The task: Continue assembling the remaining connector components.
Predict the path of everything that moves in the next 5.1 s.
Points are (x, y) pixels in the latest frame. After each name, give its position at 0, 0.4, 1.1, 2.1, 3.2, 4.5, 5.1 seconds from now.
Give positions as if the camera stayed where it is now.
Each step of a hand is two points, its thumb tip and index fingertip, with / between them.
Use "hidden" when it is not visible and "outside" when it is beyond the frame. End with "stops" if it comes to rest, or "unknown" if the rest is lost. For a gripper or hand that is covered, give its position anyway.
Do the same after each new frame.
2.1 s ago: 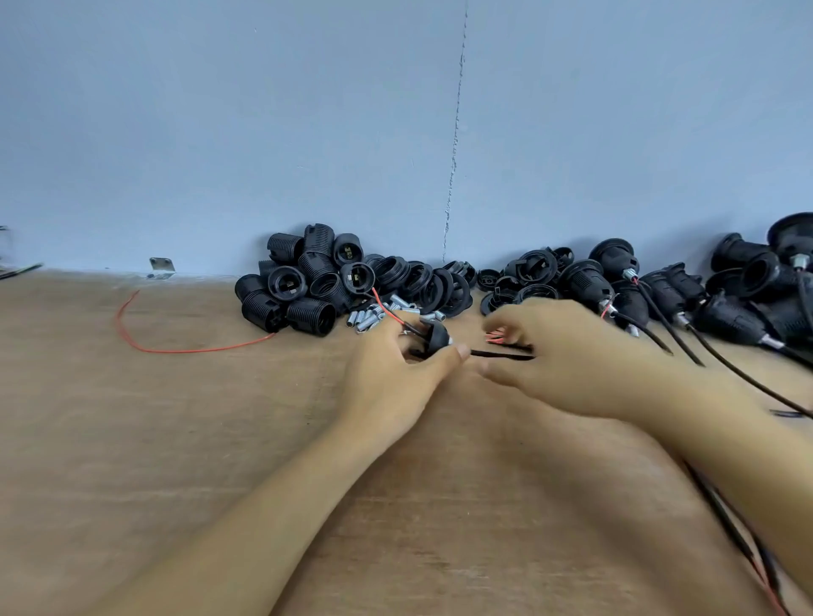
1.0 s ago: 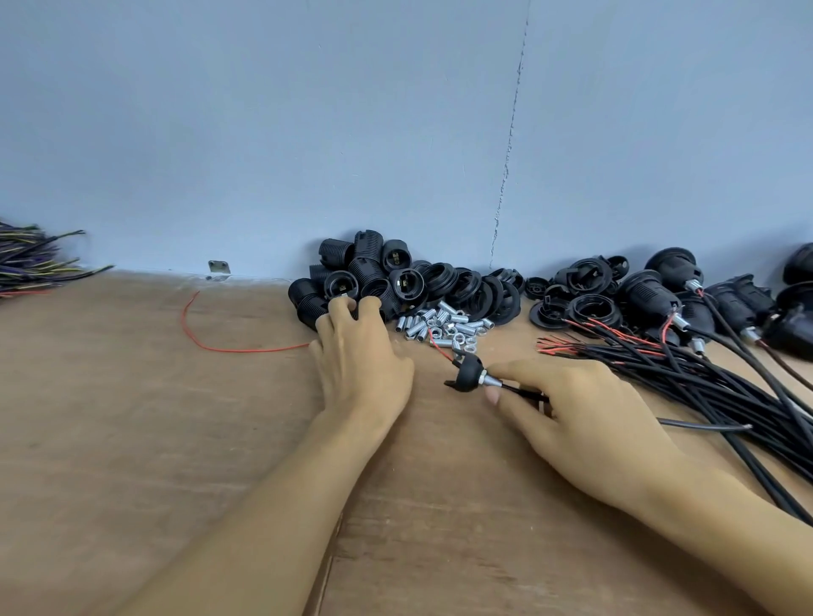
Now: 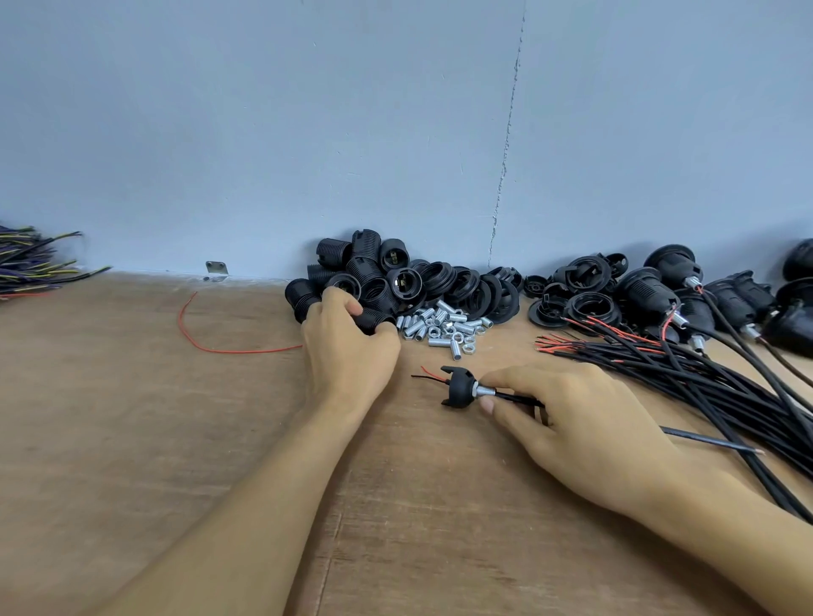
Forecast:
black socket cap with metal stem: (461, 387) (468, 381) (557, 372) hidden hidden hidden hidden
black cable with red and black leads: (518, 399) (525, 389) (520, 368) (531, 370) (533, 352) (563, 360) (559, 359)
black threaded socket body: (370, 319) (387, 313) (476, 364) (477, 360) (488, 370) stops
left hand: (378, 323)/(360, 309) (385, 305)/(379, 297) (448, 355)/(472, 341) (479, 377)/(474, 335) (489, 390)/(505, 346) (493, 389)/(507, 345) (499, 388)/(513, 357)
right hand: (485, 403)/(474, 382) (494, 388)/(482, 374) (583, 376)/(563, 373) (510, 378)/(510, 357) (523, 355)/(521, 349) (520, 361)/(518, 362) (520, 362)/(526, 367)

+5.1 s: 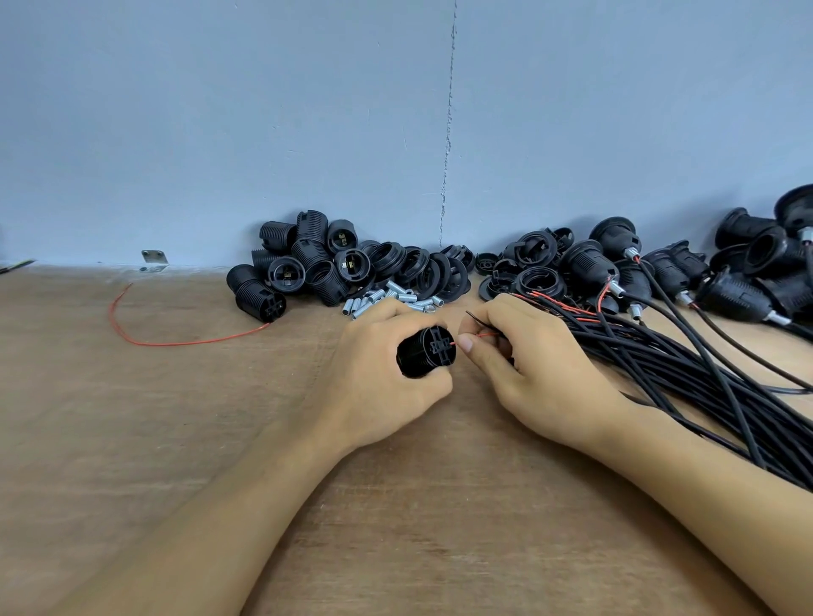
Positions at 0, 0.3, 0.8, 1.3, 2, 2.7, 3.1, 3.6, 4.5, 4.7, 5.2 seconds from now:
black cable with red and black leads: (497, 333) (500, 330) (496, 332) (491, 339) (501, 340) (495, 342) (500, 340) (501, 350) (487, 362) (486, 365) (490, 358)
left hand: (442, 365)/(456, 333) (439, 362)/(450, 326) (440, 363)/(452, 325) (451, 363)/(451, 331) (454, 361)/(449, 347) (460, 362)/(441, 363) (455, 356)/(444, 350) (445, 353)/(446, 335) (452, 363)/(452, 320) (451, 366)/(453, 333) (452, 361)/(454, 324)
right hand: (460, 337)/(464, 341) (461, 334)/(465, 337) (460, 337)/(461, 340) (459, 343)/(455, 342) (465, 343)/(458, 345) (466, 348)/(465, 357) (464, 345)/(455, 337) (466, 345)/(460, 350) (458, 359)/(461, 364) stops

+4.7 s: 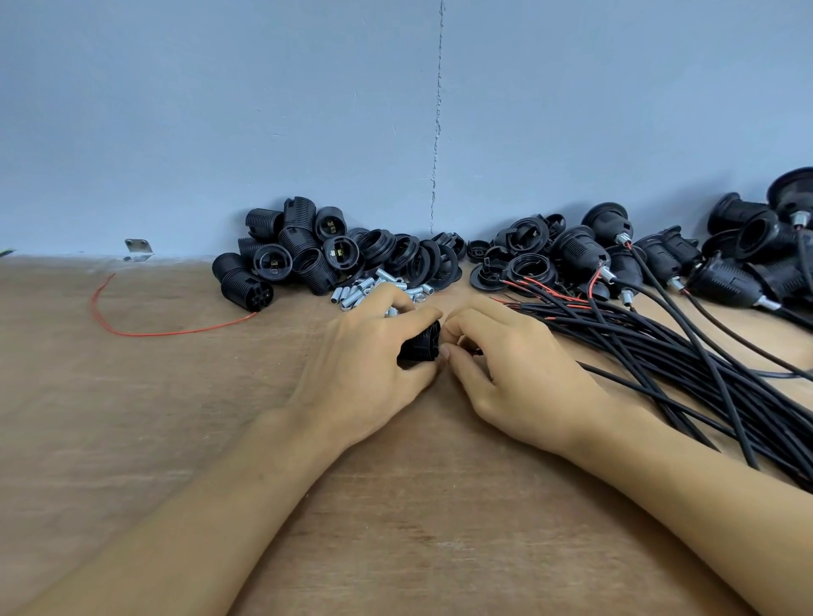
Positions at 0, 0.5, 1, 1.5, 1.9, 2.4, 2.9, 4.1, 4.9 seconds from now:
black socket cap with metal stem: hidden hidden hidden hidden (517, 331) (499, 337) (463, 325) (458, 328) (463, 319)
black cable with red and black leads: (475, 352) (479, 345) (478, 348) (484, 339) (488, 339) (480, 334) (447, 321) (502, 341) (509, 330)
black threaded socket body: (419, 344) (418, 340) (426, 341) (426, 335) (409, 330) (407, 324) (416, 317) stops
left hand: (440, 353)/(442, 320) (440, 349)/(443, 311) (441, 352)/(447, 320) (445, 348)/(437, 324) (444, 351)/(419, 295) (423, 343)/(409, 297) (405, 299)/(414, 296) (405, 303)/(412, 292) (404, 308)/(412, 290)
right hand: (448, 350)/(451, 351) (452, 347)/(450, 349) (452, 348)/(454, 353) (453, 339)/(450, 341) (461, 352)/(477, 289) (488, 359)/(486, 315) (451, 341)/(421, 314) (448, 346)/(432, 318) (455, 340)/(436, 299)

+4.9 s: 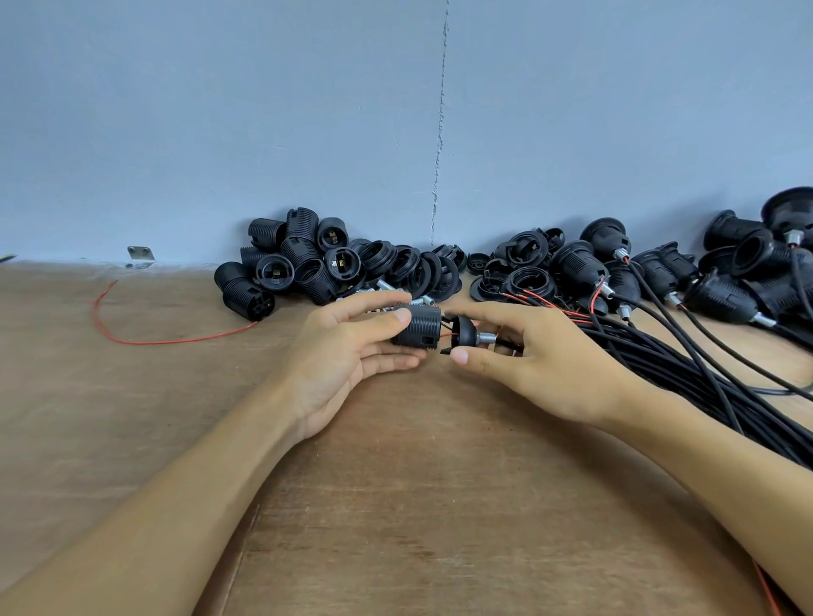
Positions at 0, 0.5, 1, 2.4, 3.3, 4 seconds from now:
black socket cap with metal stem: (464, 333) (467, 330) (471, 343) (465, 355) (463, 362) (466, 345)
black cable with red and black leads: (509, 344) (511, 344) (513, 357) (505, 363) (507, 369) (508, 360)
black threaded socket body: (418, 326) (426, 331) (430, 345) (429, 349) (430, 358) (437, 342)
left hand: (405, 321)/(413, 303) (414, 332)/(421, 310) (420, 344)/(430, 323) (423, 353)/(435, 330) (431, 353)/(445, 336) (432, 319)/(443, 336)
right hand: (455, 354)/(437, 312) (456, 349)/(437, 309) (458, 359)/(432, 321) (452, 375)/(432, 318) (448, 382)/(424, 319) (448, 356)/(430, 323)

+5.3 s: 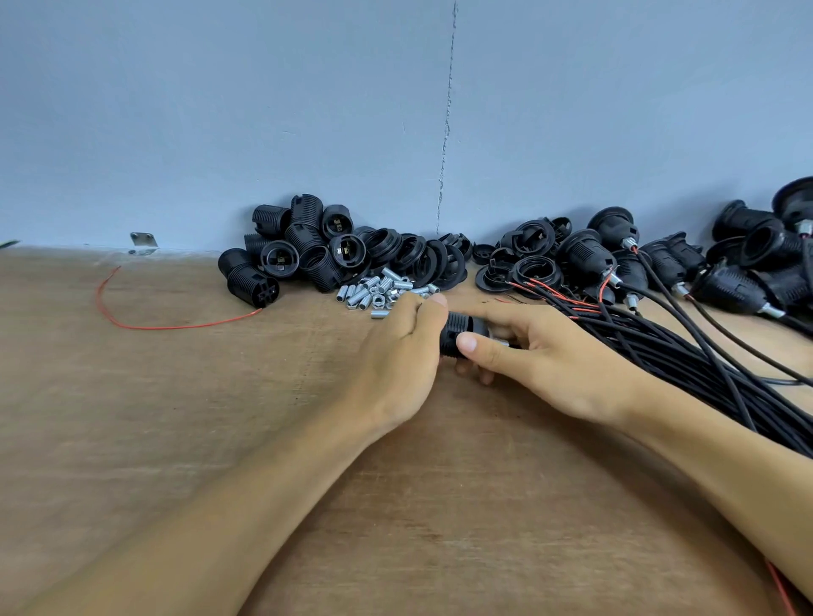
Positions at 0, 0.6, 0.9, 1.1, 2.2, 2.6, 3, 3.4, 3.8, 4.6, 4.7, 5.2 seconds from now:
black socket cap with metal stem: (478, 330) (477, 336) (475, 336) (475, 335) (475, 336) (474, 333) (465, 325) (452, 332) (470, 328) (482, 334) stops
black cable with red and black leads: (516, 344) (513, 355) (511, 356) (510, 355) (508, 354) (507, 349) (507, 337) (498, 345) (521, 323) stops
black threaded socket body: (451, 333) (451, 331) (451, 328) (452, 327) (453, 327) (451, 324) (437, 322) (430, 325) (438, 325) (447, 335) (448, 334) (441, 333)
black shade ring: hidden hidden hidden hidden hidden hidden hidden hidden hidden (454, 248) (460, 237) (400, 266)
left hand: (438, 290)/(441, 332) (444, 297)/(444, 327) (442, 298)/(443, 328) (443, 296)/(443, 326) (443, 300)/(442, 325) (441, 295)/(443, 323) (426, 278)/(435, 315) (426, 301)/(419, 305) (446, 342)/(427, 306) (454, 356)/(430, 322) (455, 357)/(431, 321) (391, 263)/(411, 300)
right hand: (458, 337)/(427, 304) (449, 346)/(434, 323) (447, 344)/(440, 324) (446, 343)/(439, 321) (443, 345)/(451, 339) (442, 348)/(443, 328) (485, 296)/(455, 302) (460, 343)/(447, 320) (485, 306)/(469, 300) (473, 249)/(471, 248) (478, 232)/(473, 227) (403, 288)/(405, 250)

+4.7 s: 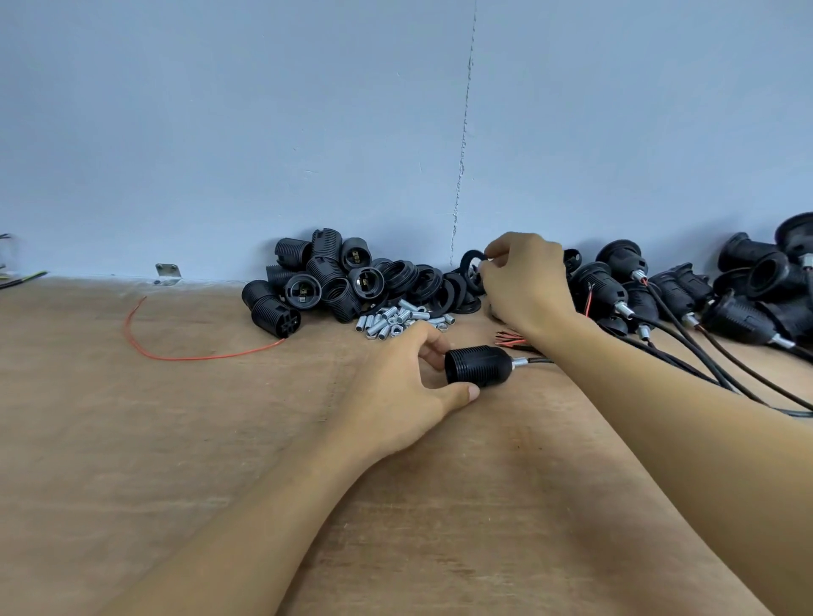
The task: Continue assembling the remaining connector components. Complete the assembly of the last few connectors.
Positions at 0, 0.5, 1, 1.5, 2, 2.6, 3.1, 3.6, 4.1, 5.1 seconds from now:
black socket cap with metal stem: (502, 365) (500, 361) (498, 357) (499, 341) (509, 342) (517, 335) (515, 333) (516, 324) (502, 339) (502, 353)
black cable with red and black leads: (540, 361) (539, 357) (537, 352) (536, 348) (541, 346) (547, 344) (549, 340) (551, 336) (540, 350) (538, 365)
black threaded socket body: (469, 367) (462, 366) (466, 360) (465, 337) (469, 338) (473, 332) (476, 335) (477, 324) (464, 332) (467, 347)
black shade ring: (475, 269) (424, 302) (427, 327) (439, 338) (450, 335) (453, 329) (468, 314) (454, 319) (441, 330) (443, 344)
left hand: (475, 388)/(450, 353) (414, 298)/(433, 333) (427, 323)/(436, 324) (440, 336)/(443, 308) (448, 370)/(457, 304) (450, 339)/(440, 318) (451, 337)/(467, 305) (445, 324)/(455, 333) (441, 319)/(445, 300) (439, 347)/(451, 312)
right hand: (493, 265)/(487, 260) (427, 323)/(428, 286) (473, 377)/(464, 333) (471, 358)/(471, 311) (488, 325)/(481, 332) (497, 315)/(487, 323) (494, 316)/(488, 317) (500, 317)/(493, 302) (482, 351)/(478, 315) (473, 360)/(476, 343)

